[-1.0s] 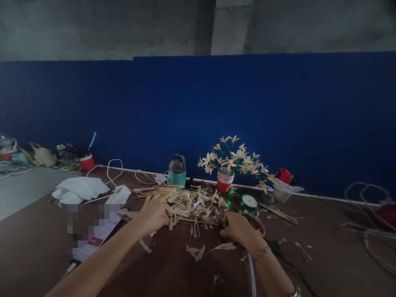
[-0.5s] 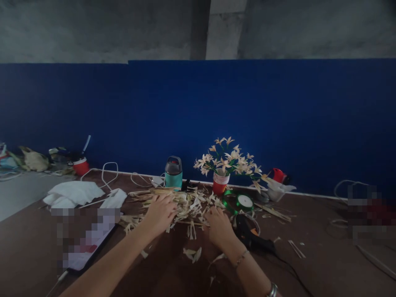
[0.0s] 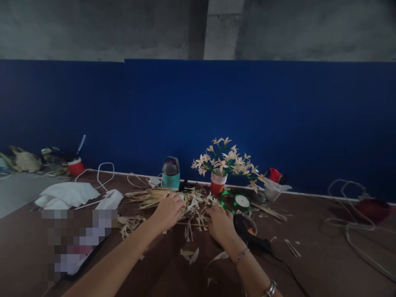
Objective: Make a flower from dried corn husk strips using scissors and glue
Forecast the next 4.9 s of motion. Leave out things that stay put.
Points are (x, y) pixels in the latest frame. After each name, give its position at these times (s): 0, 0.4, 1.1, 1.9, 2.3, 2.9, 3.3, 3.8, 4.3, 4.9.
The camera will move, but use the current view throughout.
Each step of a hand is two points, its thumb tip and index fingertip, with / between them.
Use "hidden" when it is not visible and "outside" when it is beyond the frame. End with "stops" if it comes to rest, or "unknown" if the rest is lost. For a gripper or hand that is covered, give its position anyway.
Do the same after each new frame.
thin flower stem stick: hidden hidden (194, 195) (195, 208) (194, 211) (202, 209) (206, 214) (201, 204) stops
left hand: (183, 210)/(185, 210) (191, 201)/(191, 204) (195, 195)/(195, 198) (197, 210)/(197, 214) (194, 217)/(194, 219) (199, 208)/(204, 208) (204, 214)/(211, 216) (198, 205)/(200, 209) (200, 205)/(201, 206) (198, 205)/(199, 209)
right hand: (210, 219)/(205, 213) (203, 209)/(199, 209) (203, 208)/(201, 209) (201, 212)/(198, 213) (200, 219)/(195, 221) (205, 210)/(207, 213) (204, 219)/(205, 220) (204, 208)/(202, 211) (201, 207)/(202, 208) (202, 208)/(199, 209)

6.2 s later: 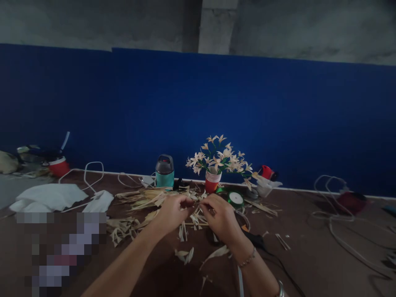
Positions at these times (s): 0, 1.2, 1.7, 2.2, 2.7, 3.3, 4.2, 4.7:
black hot glue gun: (251, 238) (251, 238) (251, 238) (251, 238) (251, 238) hidden hidden (237, 231)
left hand: (195, 208)/(195, 206) (196, 200)/(197, 201) (201, 208)/(201, 198) (196, 206)/(199, 210) (194, 210)/(197, 216) (199, 210)/(199, 211) (199, 212)/(199, 218) (192, 197)/(194, 210)
right hand: (203, 204)/(198, 207) (192, 208)/(193, 213) (200, 204)/(195, 207) (206, 200)/(202, 203) (203, 203)/(198, 206) (204, 203)/(203, 206) (209, 197)/(216, 212) (255, 240)/(242, 225)

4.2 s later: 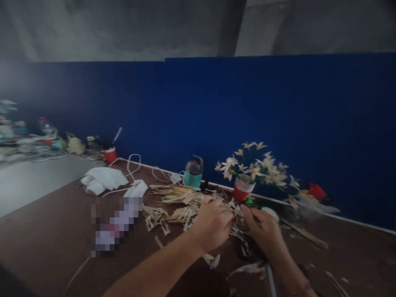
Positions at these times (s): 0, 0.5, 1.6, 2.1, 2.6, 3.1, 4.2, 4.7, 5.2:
black hot glue gun: hidden (275, 253) hidden hidden (277, 251) hidden hidden hidden (249, 231)
thin flower stem stick: hidden (224, 204) (228, 211) (233, 211) (229, 213) (226, 210) (231, 226) (232, 226) (222, 214)
left hand: (232, 220)/(231, 225) (224, 202)/(225, 216) (234, 215)/(234, 220) (232, 215)/(235, 218) (229, 213)/(230, 221) (225, 210)/(226, 217) (231, 227)/(233, 227) (230, 229)/(231, 231) (220, 213)/(223, 215)
right hand: (244, 206)/(250, 225) (296, 270)/(277, 248) (233, 208)/(236, 218) (236, 208)/(237, 215) (275, 238)/(266, 226) unknown

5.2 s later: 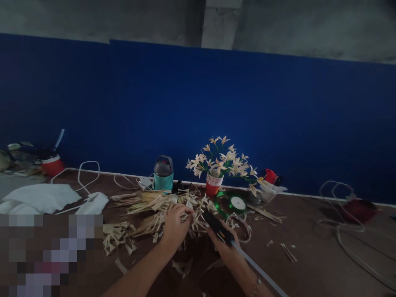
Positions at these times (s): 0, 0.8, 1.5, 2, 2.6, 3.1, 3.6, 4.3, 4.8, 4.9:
black hot glue gun: (217, 228) (215, 231) (215, 231) (215, 231) (216, 234) (234, 230) (246, 246) stops
thin flower stem stick: (193, 214) (194, 214) (195, 214) (195, 214) (194, 215) (190, 204) (192, 233) (185, 232) (183, 230) (177, 223)
left hand: (191, 213)/(194, 215) (192, 215)/(195, 216) (192, 215)/(195, 216) (193, 215)/(195, 217) (193, 214)/(194, 217) (191, 206)/(190, 209) (194, 237)/(190, 240) (181, 234)/(184, 236) (178, 232)/(182, 232) (174, 224)/(176, 225)
right hand: (208, 228)/(210, 223) (205, 229)/(206, 232) (206, 229)/(205, 231) (206, 229)/(205, 233) (214, 235)/(211, 229) (244, 240)/(235, 226) (199, 228)/(196, 225) (191, 224)/(194, 233) (193, 219)/(192, 230) (193, 222)/(190, 231)

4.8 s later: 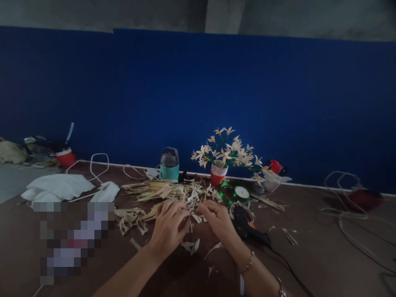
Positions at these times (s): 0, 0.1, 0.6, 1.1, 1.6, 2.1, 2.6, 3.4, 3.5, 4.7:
thin flower stem stick: (191, 214) (185, 209) (182, 205) (186, 209) (187, 214) (189, 213) (181, 204) (189, 214) (189, 214) (182, 208)
small corn husk petal: (187, 245) (187, 245) (189, 239) (198, 212) (190, 216) (192, 217) (200, 210) (188, 223) (188, 224) (197, 219)
left hand: (186, 216)/(189, 216) (181, 209)/(183, 210) (180, 206)/(181, 208) (184, 211)/(186, 214) (186, 211)/(187, 214) (191, 212)/(188, 216) (182, 204)/(181, 208) (191, 212)/(187, 217) (191, 212)/(187, 216) (187, 209)/(183, 212)
right hand: (200, 204)/(199, 215) (200, 208)/(197, 216) (189, 236)/(188, 237) (196, 221)/(199, 216) (189, 218)/(193, 220) (194, 220)/(197, 225) (200, 210)/(199, 219) (191, 221)/(194, 224) (192, 222)/(195, 223) (199, 222)/(200, 223)

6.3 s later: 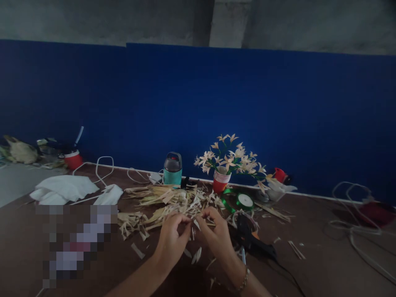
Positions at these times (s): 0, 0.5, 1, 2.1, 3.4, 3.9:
thin flower stem stick: (191, 220) (192, 221) (193, 223) (193, 222) (197, 230) (189, 219)
small corn husk petal: (196, 223) (196, 222) (199, 223) (198, 225) (200, 224) (192, 211)
left hand: (189, 223)/(191, 227) (189, 225)/(192, 228) (194, 223)/(190, 228) (192, 224)/(195, 224) (199, 230)/(198, 233) (188, 218)/(190, 221)
right hand: (200, 216)/(200, 221) (199, 218)/(200, 223) (200, 213)/(200, 215) (199, 215)/(201, 222) (202, 219)/(203, 222) (210, 208)/(204, 213)

